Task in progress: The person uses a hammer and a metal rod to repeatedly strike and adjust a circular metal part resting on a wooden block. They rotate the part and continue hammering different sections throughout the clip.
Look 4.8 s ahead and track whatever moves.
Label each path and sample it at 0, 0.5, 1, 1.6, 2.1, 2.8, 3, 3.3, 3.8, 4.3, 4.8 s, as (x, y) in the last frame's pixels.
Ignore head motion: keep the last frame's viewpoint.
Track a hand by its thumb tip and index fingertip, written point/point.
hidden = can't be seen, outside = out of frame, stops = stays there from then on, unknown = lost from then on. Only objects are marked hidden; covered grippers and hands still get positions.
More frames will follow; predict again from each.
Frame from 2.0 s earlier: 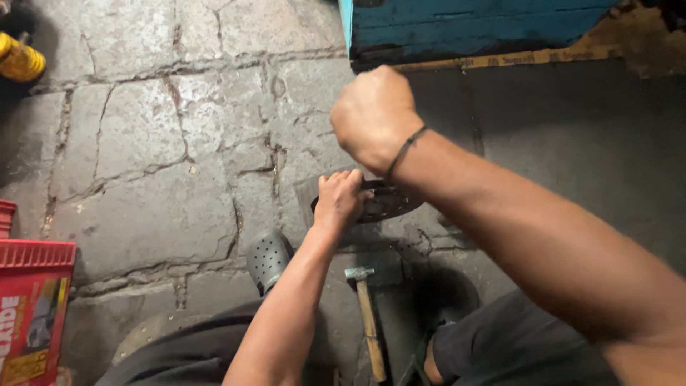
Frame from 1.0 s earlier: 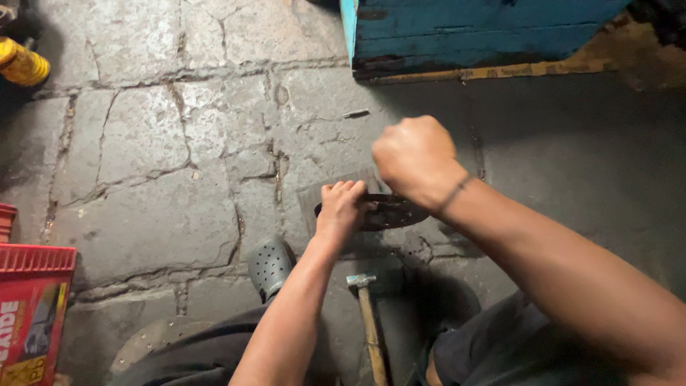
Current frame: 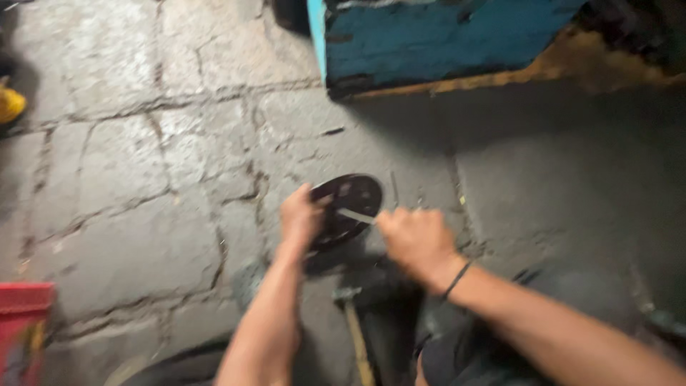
dark circular metal plate: (341, 211) (346, 215) (340, 215) (342, 218) (338, 230) (337, 223) (334, 225) (329, 227) (335, 224) (333, 225) (331, 229)
green-handled screwdriver: (370, 220) (419, 184) (417, 182) (410, 184) (403, 192) (386, 174) (375, 174) (363, 176) (315, 152) (307, 181) (296, 169)
left hand: (327, 197)/(311, 198) (331, 206)/(315, 202) (325, 206)/(309, 205) (332, 209)/(312, 205) (369, 217)/(360, 195) (375, 196)/(364, 203) (368, 195)/(358, 202) (364, 194)/(354, 199) (345, 183)/(346, 192) (319, 186)/(332, 205) (316, 195)/(330, 208)
right hand: (388, 220)/(390, 218) (437, 182)/(445, 178) (433, 180)/(443, 173) (423, 184)/(433, 175) (413, 193)/(426, 185) (339, 98)/(381, 144) (342, 92)/(387, 139) (320, 95)/(351, 122) (379, 242)/(382, 245) (307, 245)/(332, 227) (333, 231)/(323, 233)

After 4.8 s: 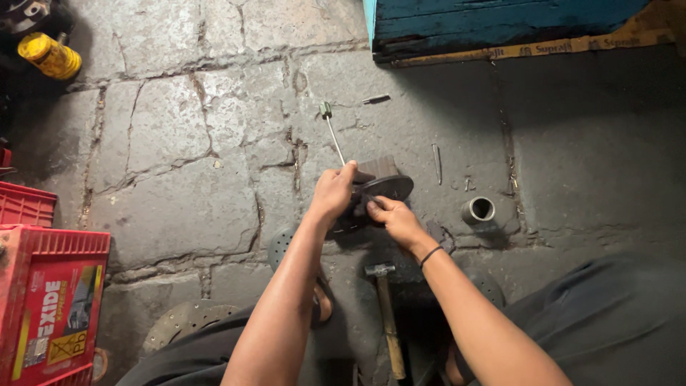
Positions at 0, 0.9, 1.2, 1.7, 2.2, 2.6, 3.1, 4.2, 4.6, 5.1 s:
dark circular metal plate: (367, 200) (358, 212) (364, 212) (366, 216) (360, 228) (419, 216) (409, 219) (368, 175) (361, 183) (347, 181)
green-handled screwdriver: (332, 135) (327, 160) (334, 161) (334, 160) (326, 135) (430, 174) hidden (418, 241) (436, 209) (417, 127)
left hand: (353, 164)/(366, 178) (331, 169)/(352, 180) (342, 170)/(363, 179) (347, 174)/(366, 178) (356, 177)/(367, 180) (421, 210)/(421, 186) (429, 224)/(414, 221) (370, 177)/(358, 168) (364, 150)/(363, 141) (345, 168)/(334, 147)
right hand: (368, 202)/(358, 204) (382, 232)/(385, 239) (349, 212)/(350, 219) (357, 209)/(355, 215) (381, 173)/(376, 179) (430, 143)/(436, 134) (455, 194)/(450, 197) (437, 244)/(436, 233) (434, 203)/(440, 195) (427, 131)/(445, 98)

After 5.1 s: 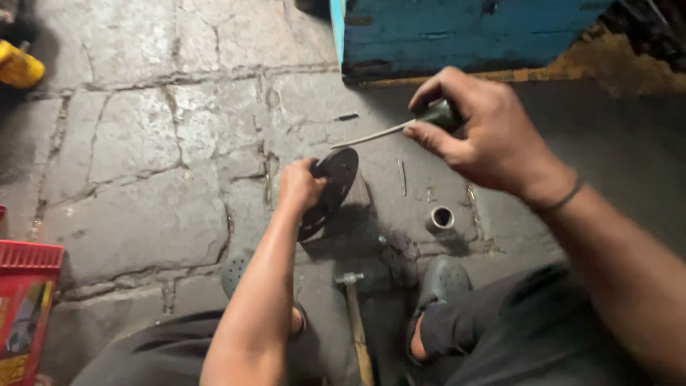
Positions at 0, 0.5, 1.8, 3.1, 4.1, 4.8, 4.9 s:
green-handled screwdriver: (397, 129) (381, 137) (346, 128) (346, 131) (326, 131) (337, 124) (335, 121)
wooden-handled hammer: (356, 324) (356, 324) (356, 324) (356, 324) (352, 313) (420, 156) (437, 84)
left hand: (327, 180)/(317, 161) (331, 186)/(309, 170) (329, 192)/(312, 174) (345, 186)/(323, 183) (335, 164)/(329, 187) (338, 158)/(333, 175) (337, 157)/(331, 176)
right hand: (405, 132)/(419, 107) (384, 126)/(399, 113) (336, 107)/(363, 92) (333, 95)/(353, 92) (343, 313)/(357, 308) (412, 169)/(430, 160) (417, 106)/(447, 96)

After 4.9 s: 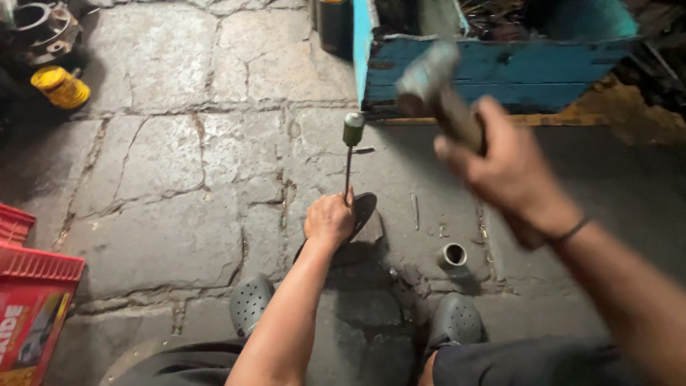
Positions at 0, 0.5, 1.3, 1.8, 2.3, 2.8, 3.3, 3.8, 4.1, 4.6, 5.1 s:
dark circular metal plate: (349, 222) (350, 222) (342, 227) (345, 229) (345, 227) (343, 229) (344, 228) (343, 227) (340, 230) stops
green-handled screwdriver: (349, 154) (357, 152) (357, 160) (356, 165) (354, 158) (351, 172) (355, 169) (354, 164) (362, 161) (362, 169) (357, 172)
wooden-handled hammer: (466, 131) (442, 122) (425, 139) (424, 128) (428, 118) (424, 160) (427, 153) (425, 153) (422, 137) (422, 168) (424, 169)
left hand: (352, 189)/(345, 207) (356, 190)/(348, 210) (369, 188)/(356, 209) (364, 193)/(354, 212) stops
right hand: (439, 146)/(466, 137) (400, 134)/(433, 140) (380, 147)/(414, 155) (390, 149)/(426, 137) (389, 137)/(420, 135) (383, 165)/(415, 171) (385, 159)/(420, 156) (391, 160)/(416, 164) (392, 147)/(418, 149) (387, 169)/(414, 174) (389, 171)/(419, 171)

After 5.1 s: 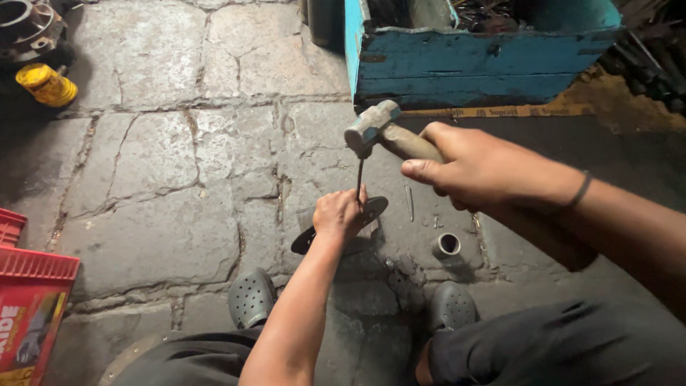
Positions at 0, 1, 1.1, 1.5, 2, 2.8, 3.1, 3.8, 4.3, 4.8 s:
dark circular metal plate: (341, 224) (352, 226) (353, 226) (350, 230) (359, 225) (367, 223) (367, 221) (364, 217) (359, 220) (348, 220)
green-handled screwdriver: (360, 168) (338, 169) (339, 166) (356, 171) (402, 195) (413, 198) (410, 204) (404, 206) (415, 272) (391, 179)
wooden-handled hammer: (434, 159) (382, 338) (382, 343) (368, 344) stops
left hand: (365, 189)/(356, 208) (362, 194)/(362, 199) (361, 195)/(359, 200) (367, 211)/(370, 208) (385, 216)/(374, 207) (383, 208)/(364, 213) (383, 205)/(365, 209) (382, 201)/(362, 206) (349, 189)/(336, 201) (339, 198)/(327, 212)
right hand: (398, 163)/(425, 164) (370, 315)/(376, 324) (366, 324)/(374, 331) (380, 172)/(400, 150) (407, 168)/(409, 170) (433, 192)/(432, 189) (430, 196)/(433, 199) (426, 213)/(431, 216) (432, 283)/(438, 283) (386, 201)/(387, 199)

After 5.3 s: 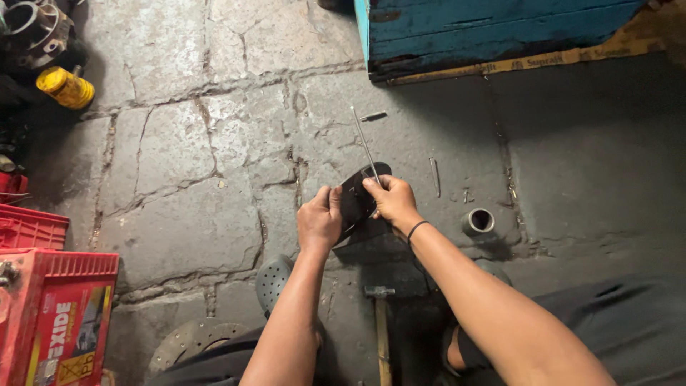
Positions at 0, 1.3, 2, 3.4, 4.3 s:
dark circular metal plate: (356, 200) (351, 205) (358, 206) (341, 216) (354, 202)
green-handled screwdriver: (370, 161) (376, 180) (390, 187) (452, 157) (391, 159)
left hand: (338, 187)/(331, 201) (333, 188)/(328, 203) (339, 192)/(331, 202) (337, 196)/(322, 194) (343, 201)/(337, 189)
right hand: (365, 181)/(366, 191) (354, 183)/(360, 195) (375, 196)/(378, 201) (477, 171)/(472, 148) (400, 132)/(409, 127)

